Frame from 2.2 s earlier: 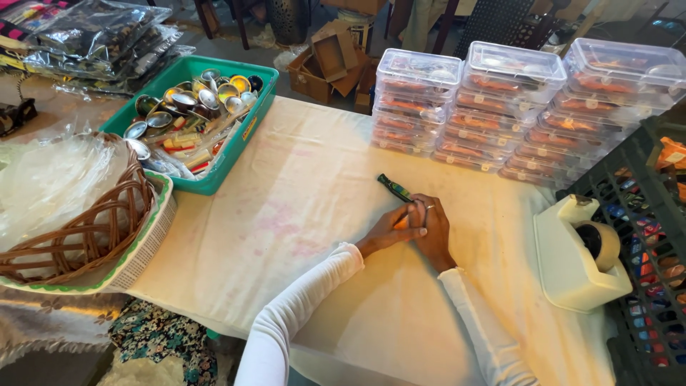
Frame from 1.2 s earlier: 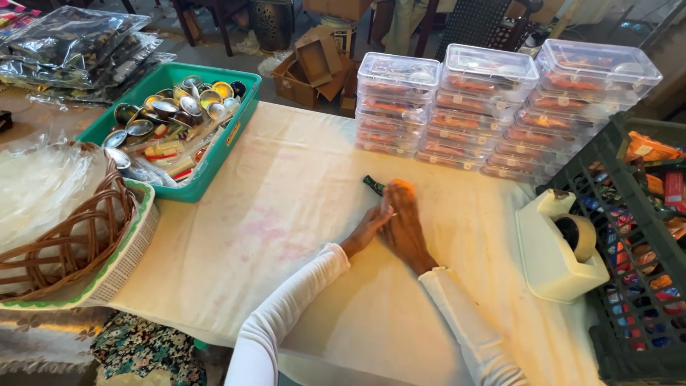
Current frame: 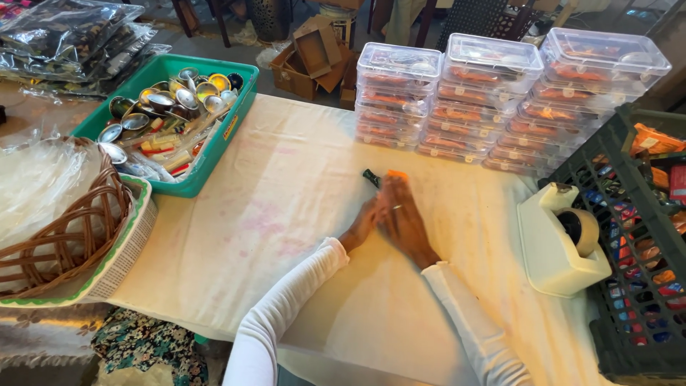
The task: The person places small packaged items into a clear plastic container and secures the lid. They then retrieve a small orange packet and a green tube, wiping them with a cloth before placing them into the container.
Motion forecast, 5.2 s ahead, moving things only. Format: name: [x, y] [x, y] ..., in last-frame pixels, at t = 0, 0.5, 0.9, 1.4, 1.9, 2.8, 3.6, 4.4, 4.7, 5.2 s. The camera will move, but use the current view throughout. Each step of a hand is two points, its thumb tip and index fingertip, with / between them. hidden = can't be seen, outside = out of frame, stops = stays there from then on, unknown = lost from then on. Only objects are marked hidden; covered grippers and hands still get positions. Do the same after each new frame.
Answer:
small orange tube: [392, 186] [395, 198] [392, 207] [387, 208] [389, 203] [392, 192] [400, 196] [389, 189] [404, 193] hidden
pinkish-brown cloth: [393, 193] [408, 193] [402, 195] [401, 193] [404, 193] [407, 198] [410, 202] [396, 204] [411, 200] [405, 195]
left hand: [379, 195]/[394, 195] [378, 191]/[399, 194] [382, 200]/[392, 212] [381, 194]/[393, 210] [396, 202]/[403, 201] [394, 207]/[396, 192] [397, 215]/[394, 182] [399, 219]/[390, 178] [401, 222]/[404, 192] [397, 217]/[401, 197]
right hand: [392, 204]/[394, 179] [403, 199]/[416, 177] [398, 201]/[401, 177] [399, 200]/[400, 177] [404, 199]/[408, 177] [414, 193]/[412, 188] [416, 196]/[415, 193] [403, 199]/[406, 191] [411, 196]/[415, 183] [406, 200]/[409, 178]

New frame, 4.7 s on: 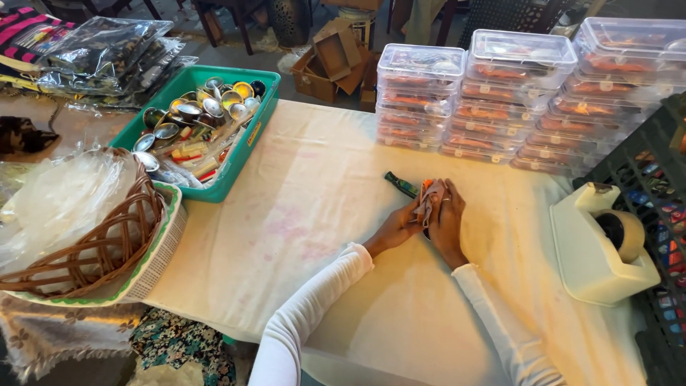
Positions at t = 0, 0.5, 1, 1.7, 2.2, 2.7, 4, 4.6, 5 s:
small orange tube: [424, 194] hidden hidden hidden [404, 194] [414, 200] [421, 199] [409, 204] [412, 216]
pinkish-brown cloth: [432, 200] [426, 196] [429, 201] [413, 209] [410, 215] [408, 211] [409, 207] [427, 202] [432, 203]
left hand: [422, 224]/[424, 193] [417, 219]/[421, 198] [418, 218]/[418, 197] [411, 212]/[413, 196] [402, 203]/[397, 187] [399, 200]/[410, 199] [396, 196]/[416, 205] [405, 192]/[421, 192] [421, 215]/[425, 197]
right hand: [432, 197]/[436, 184] [427, 201]/[430, 178] [435, 199]/[439, 185] [421, 212]/[418, 195] [414, 212]/[420, 192] [416, 213]/[421, 198] [408, 220]/[409, 209] [429, 203]/[433, 194] [439, 198]/[446, 189]

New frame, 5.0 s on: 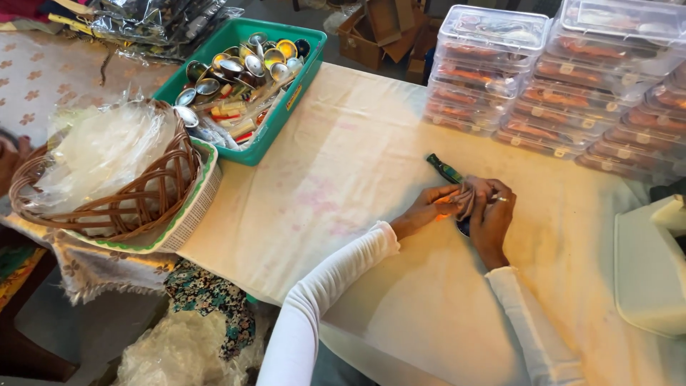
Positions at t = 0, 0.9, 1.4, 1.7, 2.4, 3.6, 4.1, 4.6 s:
small orange tube: [448, 206] [443, 195] [453, 199] [452, 188] hidden [443, 194] [444, 195] [435, 182]
pinkish-brown cloth: [474, 195] [465, 191] [480, 191] [491, 193] [449, 178] [450, 186] [456, 186] [448, 188]
left hand: [459, 206]/[466, 187] [452, 196]/[458, 193] [460, 207]/[457, 190] [450, 195]/[445, 183] [445, 200]/[451, 193] [435, 172]/[450, 177] [436, 170]/[450, 180] [442, 183]/[449, 175]
right hand: [483, 191]/[491, 182] [467, 191]/[475, 179] [479, 188]/[489, 184] [491, 189]/[501, 185] [450, 200]/[449, 175] [459, 195]/[468, 168] [461, 191]/[466, 173] [451, 198]/[458, 174]

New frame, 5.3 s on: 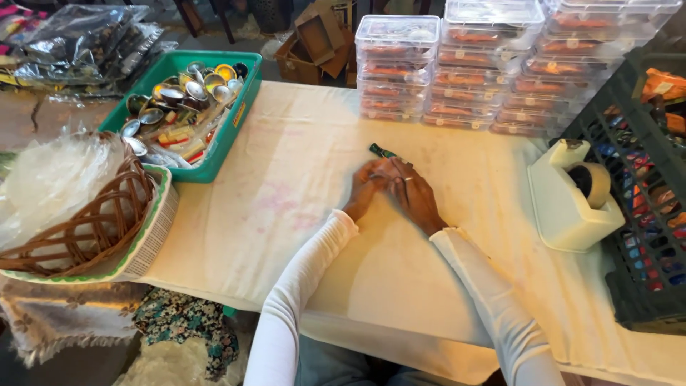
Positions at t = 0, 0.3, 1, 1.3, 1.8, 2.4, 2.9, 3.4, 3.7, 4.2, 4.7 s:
small orange tube: [372, 165] [367, 163] [385, 164] [393, 175] [387, 167] [379, 152] [351, 149] [391, 157] [385, 176] [388, 152] [382, 154]
pinkish-brown cloth: [387, 172] [385, 171] [410, 155] [411, 163] [402, 154] [368, 157] [381, 150] [381, 165] [386, 160] [380, 165] [374, 177]
left hand: [384, 176]/[385, 162] [368, 160]/[370, 156] [391, 171]/[394, 165] [399, 180]/[399, 168] [382, 158]/[396, 156] [350, 150]/[383, 151] [340, 149]/[357, 141] [365, 156]/[393, 159] [363, 157]/[392, 170] [355, 154]/[388, 155] [355, 151]/[385, 149]
right hand: [397, 178]/[396, 158] [392, 180]/[394, 158] [415, 163]/[419, 151] [407, 163]/[410, 161] [408, 166]/[411, 149] [378, 182]/[377, 159] [392, 170]/[396, 152] [381, 182]/[383, 156] [387, 174]/[392, 149] [383, 179]/[386, 163] [381, 183]/[380, 168]

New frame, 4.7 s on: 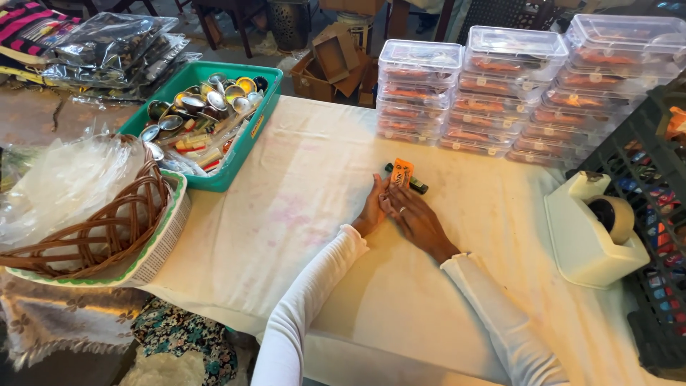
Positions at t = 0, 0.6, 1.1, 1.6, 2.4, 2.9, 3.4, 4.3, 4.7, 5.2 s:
small orange tube: [400, 177] [413, 176] [410, 179] [397, 204] [389, 173] [382, 173] [379, 174] [371, 176] stops
pinkish-brown cloth: [392, 200] [398, 190] [401, 187] [402, 183] [396, 186] [393, 184] [395, 183] [413, 180] [426, 182] [478, 185]
left hand: [373, 173]/[402, 171] [383, 177]/[408, 187] [396, 187]/[410, 179] [392, 183]/[404, 183] [384, 187]/[382, 171] [391, 191]/[376, 162] [386, 189]/[375, 170] [368, 177]/[363, 166] stops
right hand: [399, 207]/[398, 192] [400, 200]/[398, 177] [404, 196]/[407, 177] [410, 192]/[415, 172] [400, 201]/[406, 176] [403, 201]/[408, 183] [406, 196]/[411, 188] [429, 185]/[429, 174] [428, 192]/[438, 171] [505, 181]/[497, 186]

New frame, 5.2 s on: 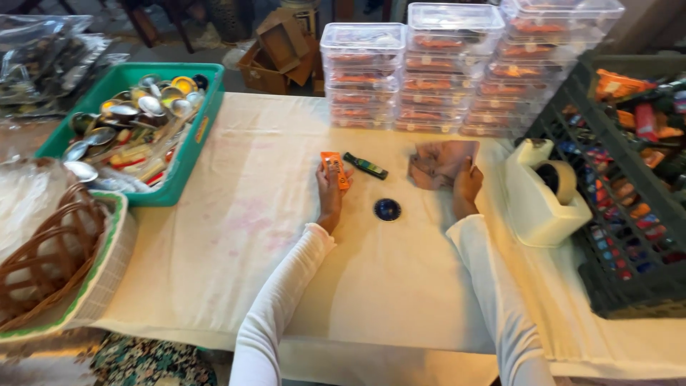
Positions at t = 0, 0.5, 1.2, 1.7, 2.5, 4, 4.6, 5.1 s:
small orange tube: [334, 170] [337, 170] [336, 170] [344, 168] [364, 164] hidden [366, 196] [362, 189]
pinkish-brown cloth: [441, 164] [434, 168] [434, 168] [408, 166] [354, 158] [363, 163] [372, 169] [375, 184]
left hand: [331, 165]/[328, 160] [333, 165]/[330, 159] [334, 166]/[330, 159] [349, 175]/[337, 159] [334, 167]/[366, 163] [333, 166]/[361, 161] [365, 179]/[371, 186] [375, 191]/[376, 180]
right hand: [465, 157]/[459, 162] [474, 150]/[479, 141] [449, 154]/[454, 157] [418, 171]/[433, 167] [363, 195]/[356, 173] [365, 188]/[357, 170] [371, 182]/[376, 157] [382, 172]/[384, 175]

